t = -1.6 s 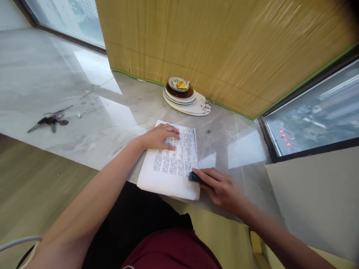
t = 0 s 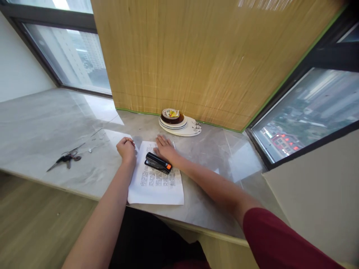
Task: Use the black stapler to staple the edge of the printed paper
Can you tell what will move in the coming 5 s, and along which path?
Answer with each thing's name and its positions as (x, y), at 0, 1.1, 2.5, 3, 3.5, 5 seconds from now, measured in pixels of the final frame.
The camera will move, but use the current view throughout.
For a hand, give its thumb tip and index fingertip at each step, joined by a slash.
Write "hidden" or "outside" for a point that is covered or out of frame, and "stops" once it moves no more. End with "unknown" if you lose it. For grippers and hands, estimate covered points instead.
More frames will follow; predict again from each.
black stapler: (158, 163) (177, 159) (182, 157) stops
printed paper sheets: (156, 174) (174, 177) stops
left hand: (132, 144)/(134, 142) (158, 153)/(164, 155) (156, 141)/(162, 138) (155, 141)/(161, 139) (157, 145)/(161, 139) (173, 156)/(172, 155)
right hand: (154, 148)/(156, 139) (183, 163)/(185, 157) (177, 153)/(178, 145) (163, 144)/(158, 142) (203, 145)/(203, 146) (186, 161)/(183, 152)

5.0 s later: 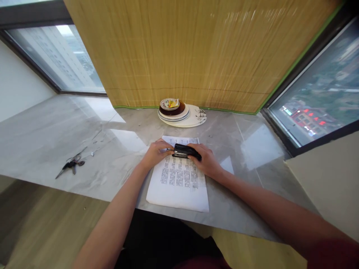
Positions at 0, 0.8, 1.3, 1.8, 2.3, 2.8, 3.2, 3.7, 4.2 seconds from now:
black stapler: (186, 152) (186, 152) (186, 152) (186, 156) (215, 159) (228, 193) (219, 188) (215, 188) (229, 155)
left hand: (175, 152)/(175, 150) (175, 152)/(175, 151) (174, 153)/(174, 153) (176, 156)/(175, 151) (178, 162)/(178, 157) stops
right hand: (190, 156)/(187, 146) (191, 156)/(187, 146) (191, 156)/(186, 147) (190, 158)/(185, 151) (219, 163)/(216, 154) (231, 198)/(223, 185) (226, 193)/(213, 183) (230, 195)/(204, 182) (235, 161)/(235, 146)

